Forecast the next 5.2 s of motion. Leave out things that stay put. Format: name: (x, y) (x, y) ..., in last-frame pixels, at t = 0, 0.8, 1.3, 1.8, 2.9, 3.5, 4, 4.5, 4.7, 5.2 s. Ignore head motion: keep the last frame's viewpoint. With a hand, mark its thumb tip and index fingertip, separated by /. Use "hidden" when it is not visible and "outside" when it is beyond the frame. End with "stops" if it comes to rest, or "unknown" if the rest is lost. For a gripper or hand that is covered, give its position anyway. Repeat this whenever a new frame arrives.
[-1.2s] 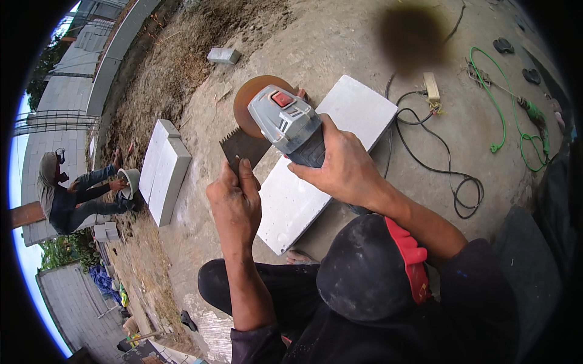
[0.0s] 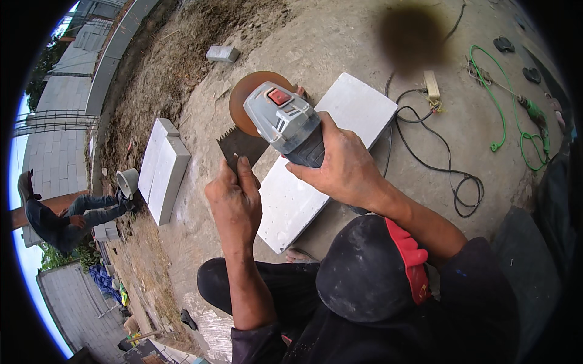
blue-gray angle grinder: (301, 141) (296, 143) (313, 121) (381, 122) (369, 125) (376, 128) (373, 129) (373, 131) (379, 134) (372, 135)
hand saw with red handle: (252, 138) (247, 142) (269, 124) (247, 130) (287, 140) (281, 147) stops
left hand: (243, 158)/(244, 172) (240, 160)/(242, 173) (239, 162)/(242, 178) (196, 175)/(203, 180) (328, 193)/(316, 199) (383, 186)/(367, 171) (387, 182)/(365, 171) (383, 179)/(366, 166) (390, 183)/(372, 171) (382, 185)/(365, 173)
right hand: (294, 164)/(311, 128) (291, 164)/(308, 129) (298, 137)/(317, 108) (358, 129)/(370, 107) (353, 118)/(359, 116) (374, 113)/(366, 124) (369, 120)/(365, 126) (378, 118)/(364, 128) (386, 120)/(370, 131) (381, 123)/(362, 136)

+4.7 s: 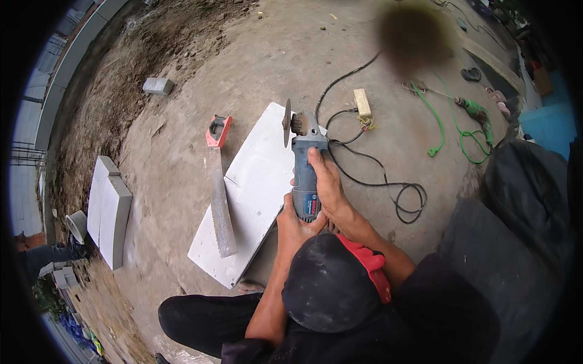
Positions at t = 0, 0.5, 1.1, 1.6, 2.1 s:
blue-gray angle grinder: (308, 162) (301, 164) (318, 155) (393, 114) (420, 130)
left hand: (325, 208)/(306, 199) (317, 211)/(298, 201) (315, 221)/(317, 202) (320, 211)/(309, 198) (246, 249)/(240, 234)
right hand: (314, 148)/(299, 160) (309, 152)/(291, 166) (331, 204)/(294, 174) (381, 144)/(399, 134) (413, 146)/(429, 144)

